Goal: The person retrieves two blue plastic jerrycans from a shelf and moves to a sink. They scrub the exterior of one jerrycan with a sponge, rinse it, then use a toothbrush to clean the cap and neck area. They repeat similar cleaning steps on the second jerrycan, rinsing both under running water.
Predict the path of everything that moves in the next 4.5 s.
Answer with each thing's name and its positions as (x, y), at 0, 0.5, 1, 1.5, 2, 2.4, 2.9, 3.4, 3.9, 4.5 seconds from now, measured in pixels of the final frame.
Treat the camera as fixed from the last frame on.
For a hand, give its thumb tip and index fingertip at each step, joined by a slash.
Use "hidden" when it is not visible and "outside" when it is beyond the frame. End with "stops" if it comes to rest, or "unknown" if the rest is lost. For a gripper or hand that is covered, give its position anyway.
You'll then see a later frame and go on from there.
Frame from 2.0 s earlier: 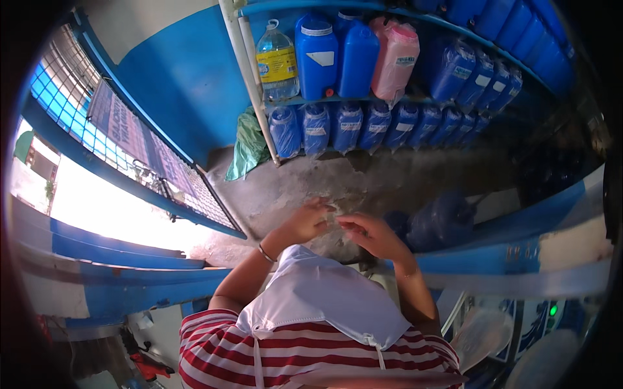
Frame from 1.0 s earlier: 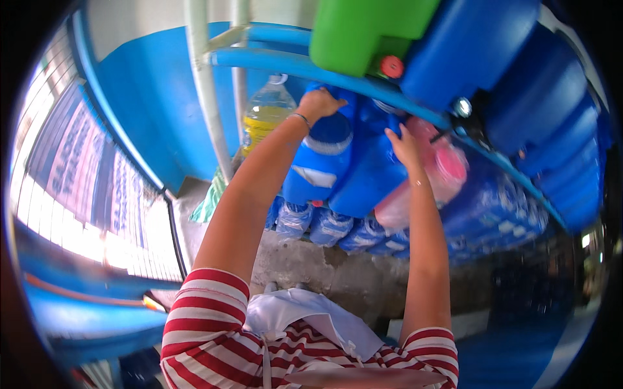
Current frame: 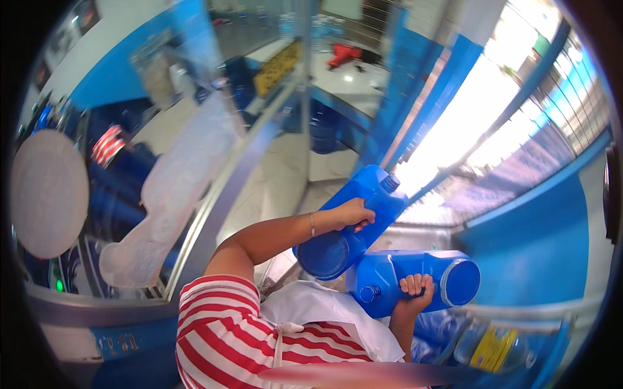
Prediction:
blue plastic jerrycan: (350, 222) (317, 182) (287, 160) (205, 141) (153, 82) (141, 83) (135, 80) (159, 28) (187, 16) (183, 15)
blue plastic jerrycan: (411, 282) (382, 221) (348, 190) (256, 122) (212, 18) (206, 21) (204, 25) (202, 25) (210, 24) (212, 24)
small blue screw cap: (390, 183) (316, 148) (241, 118) (195, 103) (135, 46) (129, 50) (125, 52) (161, 7) outside outside
left hand: (374, 219)/(370, 220) (330, 168)/(326, 171) (295, 142)/(290, 147) (202, 124)/(200, 128) (143, 63)/(141, 67) (131, 72)/(130, 73) (125, 70)/(124, 70) (159, 16)/(159, 18) (196, 3)/(196, 5) (189, 3)/outside
right hand: (432, 277)/(424, 288) (388, 201)/(387, 214) (348, 166)/(348, 174) (248, 88)/(249, 92) (213, 4)/(217, 8) (212, 4)/(212, 3) (208, 2)/outside (202, 6)/(204, 3) (211, 4)/(209, 2) (171, 9)/(173, 8)

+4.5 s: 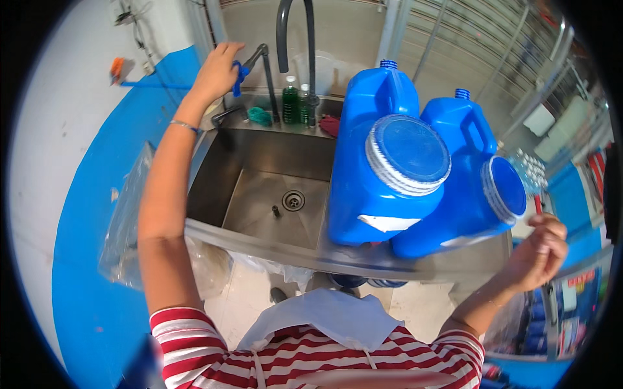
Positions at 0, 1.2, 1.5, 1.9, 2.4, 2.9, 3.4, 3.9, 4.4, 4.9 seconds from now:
blue plastic jerrycan: (380, 160) (273, 156) (248, 178) (243, 181) (237, 175) (230, 176) (224, 168) (219, 160) (219, 160) (235, 171)
yellow and green sponge: hidden (206, 111) (206, 111) (206, 111) (206, 111) (206, 111) (206, 111) (224, 113) (232, 113) (231, 162)
small blue screw cap: (388, 65) (238, 86) (206, 146) hidden hidden hidden hidden (196, 194) (196, 194) (203, 196)
left hand: (240, 62)/(247, 46) (226, 131)/(238, 129) (210, 141)/(220, 136) (242, 174)/(244, 156) (230, 163)/(226, 159) (227, 160)/(224, 169) (227, 157)/(223, 162) (219, 122)/(220, 119) (229, 111)/(230, 117) (219, 157)/(223, 169)
right hand: (537, 237)/(539, 227) (287, 129)/(253, 91) (256, 158)/(230, 140) (251, 172)/(237, 159) (269, 84)/(272, 64) (265, 136)/(260, 136) (254, 148)/(253, 148) (263, 169)/(263, 168) (248, 151)/(252, 148) (236, 179)/(227, 166)

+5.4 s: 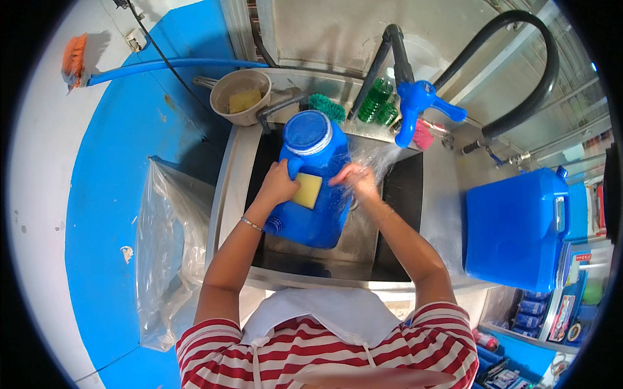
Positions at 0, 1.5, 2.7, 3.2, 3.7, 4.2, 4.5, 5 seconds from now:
blue plastic jerrycan: (311, 183) (301, 192) (312, 189) (309, 185) (297, 182) (298, 181) (298, 180) (295, 185)
yellow and green sponge: (307, 190) (306, 199) (315, 210) (322, 218) (323, 201) (301, 193) (348, 202) (347, 194)
green dish soap bottle: (376, 98) (375, 128) (372, 97) stops
small blue screw cap: (274, 225) (276, 241) (279, 238) (268, 224) (251, 225) stops
left hand: (298, 180)/(285, 163) (289, 188)/(276, 176) (310, 170)/(296, 170) (296, 167)/(285, 167) (273, 170)/(262, 172) stops
right hand: (341, 171)/(337, 169) (364, 141)/(377, 122) (329, 227)/(318, 214) (323, 237)/(319, 219) (332, 200)/(328, 192) (318, 187)/(318, 178) (338, 212)/(341, 204) (339, 192)/(343, 184)

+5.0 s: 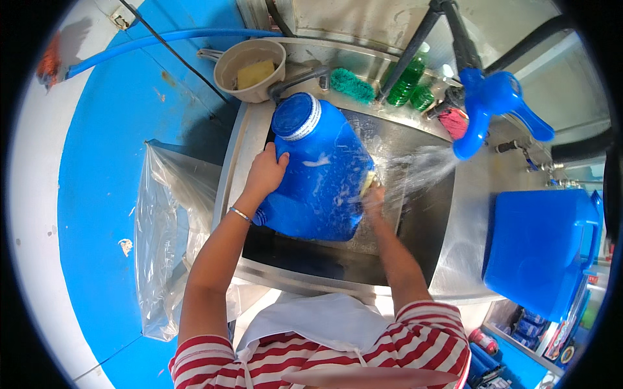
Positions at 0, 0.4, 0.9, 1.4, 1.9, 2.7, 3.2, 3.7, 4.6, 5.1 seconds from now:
blue plastic jerrycan: (311, 173) (337, 179) (351, 220) (337, 197) (314, 176) (319, 178) (322, 203) (323, 205) (353, 219) (333, 216)
yellow and green sponge: (369, 183) (357, 151) (363, 158) (368, 162) (372, 166) (336, 119) (344, 134) (407, 141) (481, 156) (481, 156)
small blue screw cap: (258, 219) (262, 212) (269, 200) (371, 119) (296, 104) (307, 103) (365, 150) (364, 153) (421, 205) (380, 168)
left hand: (285, 155)/(274, 155) (326, 178)/(316, 159) (338, 239)/(331, 217) (348, 148)/(332, 126) (295, 123)/(283, 126) (303, 127)/(288, 127) (340, 184)/(324, 173) (340, 187)/(325, 177) (387, 219)/(379, 199) (345, 193)/(336, 179)
right hand: (360, 180)/(365, 171) (357, 166)/(359, 151) (397, 191)/(393, 186) (335, 183)/(333, 173) (364, 176)/(367, 166) (327, 132)/(335, 111) (357, 131)/(341, 133) (387, 192)/(385, 197) (456, 161)/(461, 152) (371, 177)/(377, 166)

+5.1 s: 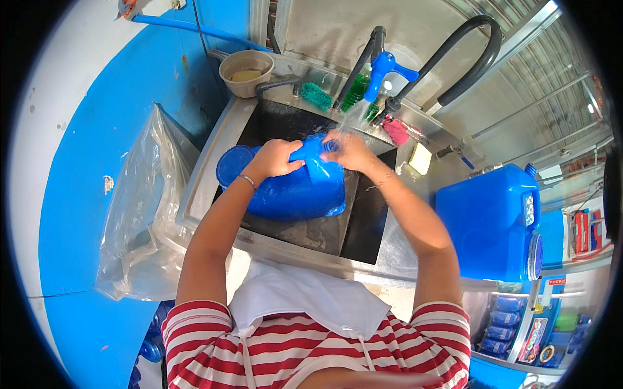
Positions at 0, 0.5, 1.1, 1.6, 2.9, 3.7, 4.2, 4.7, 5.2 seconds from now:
blue plastic jerrycan: (290, 183) (285, 183) (285, 181) (303, 185) (312, 195) (303, 187) stops
small blue screw cap: (330, 147) (330, 150) (340, 170) (361, 170) (319, 172) (314, 156) (318, 157) (340, 161) (343, 169)
red and white toothbrush: hidden hidden hidden hidden (408, 126) (386, 129) (330, 167) (352, 167) (354, 162)
left hand: (302, 165)/(296, 154) (303, 169)/(298, 157) (309, 165)/(301, 162) (334, 176)/(324, 172) (327, 180)/(321, 163) (318, 166)/(315, 148) (320, 167)/(321, 148) (339, 171)/(342, 153) (339, 178)/(346, 164)
right hand: (322, 152)/(328, 147) (315, 148)/(332, 149) (343, 178)/(334, 168) (356, 178)/(360, 164) (380, 139)/(379, 139) (400, 153)/(399, 135) (346, 170)/(337, 163) (361, 178)/(358, 171) (367, 174)/(359, 163)

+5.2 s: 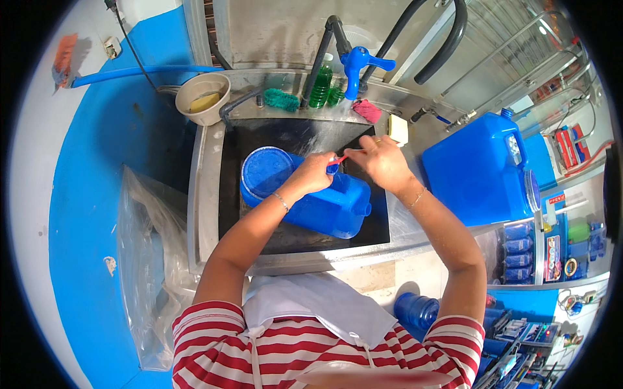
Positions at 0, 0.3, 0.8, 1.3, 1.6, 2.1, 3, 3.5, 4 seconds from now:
small blue screw cap: (332, 165) (323, 160) (310, 152) (318, 155) (318, 152) (307, 149) (309, 154) (310, 153) (320, 161)
red and white toothbrush: (345, 158) (343, 162) (343, 146) (389, 150) (403, 179) stops
left hand: (332, 175)/(333, 160) (326, 166)/(322, 149) (320, 157)/(305, 146) (323, 159)/(314, 159) (326, 162)/(320, 153) (308, 156)/(305, 149) (311, 162)/(310, 154) (317, 161)/(311, 151) (325, 166)/(320, 149)
right hand: (360, 164)/(349, 157) (351, 165)/(347, 161) (364, 152)/(359, 144) (386, 166)/(388, 153) (322, 153)/(316, 143) (313, 149)/(313, 140) (320, 149)/(322, 148) (325, 153)/(323, 145) (363, 164)/(363, 157)

